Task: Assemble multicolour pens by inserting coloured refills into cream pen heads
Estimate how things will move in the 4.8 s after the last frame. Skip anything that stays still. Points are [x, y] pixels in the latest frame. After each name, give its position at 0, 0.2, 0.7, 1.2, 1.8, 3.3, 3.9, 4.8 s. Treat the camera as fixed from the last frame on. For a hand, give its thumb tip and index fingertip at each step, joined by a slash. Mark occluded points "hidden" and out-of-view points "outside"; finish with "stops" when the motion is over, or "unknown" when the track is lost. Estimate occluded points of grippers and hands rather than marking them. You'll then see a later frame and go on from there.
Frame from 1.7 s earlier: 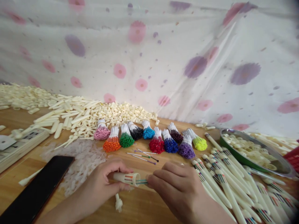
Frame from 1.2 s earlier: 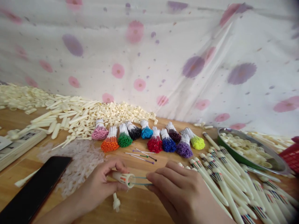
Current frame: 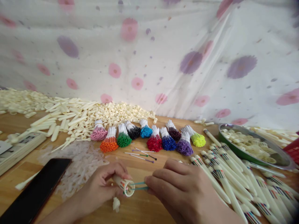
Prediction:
cream multicolour pen barrel: [124, 184] [124, 184] [122, 182] [123, 184] [120, 180] [118, 159] [119, 157] [127, 149]
teal metal tweezers: [143, 185] [141, 185] [139, 184] [138, 186] [147, 178] [152, 169] stops
left hand: [126, 190]/[126, 184] [125, 190]/[126, 182] [126, 189]/[125, 180] [125, 189]/[125, 181] [124, 186]/[120, 178] [122, 158]/[117, 157] [126, 157]/[121, 158] [127, 150]/[129, 148]
right hand: [156, 185]/[149, 190] [153, 186]/[146, 189] [150, 184]/[144, 187] [148, 184]/[141, 188] [154, 175]/[148, 176] [138, 126]/[139, 126] [132, 140]/[133, 136] [176, 160]/[189, 170]

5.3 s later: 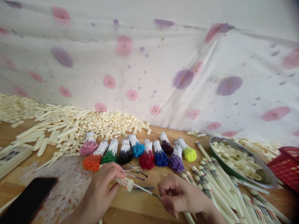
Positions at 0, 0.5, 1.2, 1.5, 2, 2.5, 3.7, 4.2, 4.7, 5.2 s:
cream multicolour pen barrel: [123, 182] [126, 187] [127, 189] [127, 186] [124, 184] [123, 182] [125, 184] [126, 187] [125, 186] [122, 175]
black-tipped refill: [145, 190] [143, 192] [141, 194] [139, 191] [134, 186] [134, 185] hidden hidden hidden hidden
left hand: [115, 180]/[124, 180] [117, 185]/[125, 185] [117, 187]/[128, 187] [120, 183]/[126, 185] [117, 181]/[124, 181] [115, 178]/[122, 181] [118, 181]/[125, 182] [118, 182]/[127, 184] [117, 182]/[126, 185] [126, 177]/[123, 176]
right hand: [159, 203]/[170, 207] [157, 204]/[169, 206] [147, 197]/[158, 208] [140, 180]/[140, 199] [144, 188]/[143, 186] [139, 187]/[136, 188] [135, 188]/[131, 185] [136, 192]/[130, 192] [136, 195]/[131, 191] [145, 151]/[145, 154]

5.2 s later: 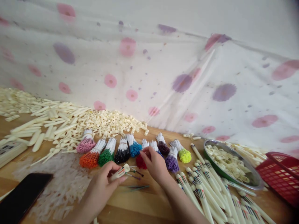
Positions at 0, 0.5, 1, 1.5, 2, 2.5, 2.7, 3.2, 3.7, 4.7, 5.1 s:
cream multicolour pen barrel: [120, 173] [118, 164] [118, 164] [120, 168] [122, 169] [121, 171] [122, 174] [124, 181] [124, 180] [124, 182] [125, 183]
light-blue-tipped refill: hidden hidden hidden hidden hidden [147, 176] [146, 179] [143, 184] [145, 186] [143, 187] [143, 189]
left hand: [124, 175]/[120, 174] [122, 166]/[121, 169] [122, 167]/[120, 169] [126, 170]/[122, 173] [130, 166]/[127, 169] [122, 172]/[124, 170] [120, 172]/[124, 171] [114, 177]/[124, 178] [115, 176]/[123, 178] [115, 178]/[123, 180] [116, 179]/[125, 182]
right hand: [142, 151]/[142, 153] [137, 144]/[139, 142] [138, 144]/[140, 140] [144, 145]/[147, 148] [140, 153]/[140, 162] [161, 178]/[167, 190] [161, 183]/[168, 193] [156, 188]/[163, 199] [160, 191]/[167, 204] [156, 191]/[165, 202] [155, 193]/[164, 205]

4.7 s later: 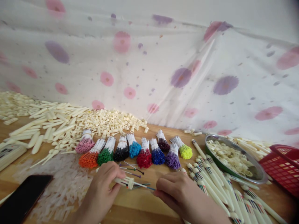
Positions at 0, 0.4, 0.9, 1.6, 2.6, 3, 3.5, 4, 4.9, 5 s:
cream multicolour pen barrel: [123, 182] [124, 182] [125, 183] [125, 183] [124, 183] [128, 182] [127, 181] [123, 175] [120, 172] [120, 173]
light-blue-tipped refill: [143, 186] [142, 188] [134, 185] hidden hidden hidden hidden hidden hidden hidden
left hand: [114, 178]/[122, 179] [115, 178]/[124, 181] [115, 180]/[124, 183] [117, 179]/[124, 182] [117, 178]/[124, 185] [124, 181]/[130, 183] [122, 181]/[128, 185] [122, 175]/[122, 174] stops
right hand: [155, 189]/[165, 200] [154, 192]/[163, 204] [135, 197]/[137, 188] [134, 187]/[130, 188] [132, 186]/[130, 194] [138, 184]/[135, 194] [137, 188]/[132, 188] [142, 171]/[139, 169] [145, 153]/[148, 156] [143, 153]/[146, 156]

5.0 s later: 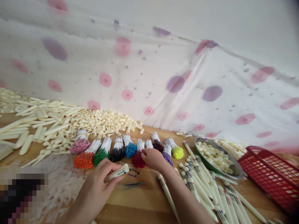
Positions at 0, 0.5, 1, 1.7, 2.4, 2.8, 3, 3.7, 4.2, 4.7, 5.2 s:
cream multicolour pen barrel: [118, 172] [118, 171] [120, 178] [122, 182] [123, 188] [122, 189] [122, 189] [122, 187] [119, 179] [117, 175] [120, 179]
red-tipped refill: hidden [145, 163] [139, 183] [137, 187] [136, 190] [135, 190] [136, 190] [136, 189] [131, 182] [129, 175] hidden
left hand: [120, 173]/[120, 172] [119, 172]/[121, 169] [117, 175]/[123, 174] [115, 179]/[125, 179] [118, 187]/[126, 185] [115, 186]/[125, 185] [115, 187]/[126, 187] [116, 186]/[125, 185] [116, 179]/[123, 176] [114, 174]/[120, 173] [115, 178]/[123, 176]
right hand: [139, 154]/[142, 156] [147, 173]/[151, 182] [149, 193]/[159, 199] [147, 193]/[157, 202] [142, 199]/[153, 205] [144, 195]/[152, 202] [145, 196]/[153, 202] [146, 195]/[153, 200] [132, 181]/[135, 189] [133, 176]/[129, 179] [132, 182]/[123, 184]

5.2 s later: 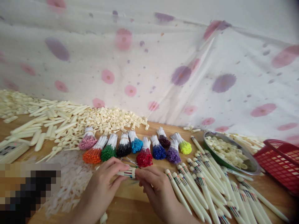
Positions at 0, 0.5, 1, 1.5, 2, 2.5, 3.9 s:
cream multicolour pen barrel: [126, 173] [126, 173] [126, 173] [126, 172] [117, 170] [118, 168] [123, 173]
teal metal tweezers: hidden hidden hidden hidden [137, 178] [151, 162] [141, 178]
left hand: [122, 172]/[130, 170] [121, 173]/[129, 170] [120, 172]/[129, 170] [123, 172]/[130, 170] [116, 171]/[117, 167] [117, 170]/[116, 166] [120, 175]/[125, 171]
right hand: [139, 177]/[130, 178] [135, 175]/[130, 180] [136, 175]/[130, 177] [137, 177]/[130, 177] [139, 183]/[138, 177] [153, 167]/[147, 162] [142, 177]/[140, 183]

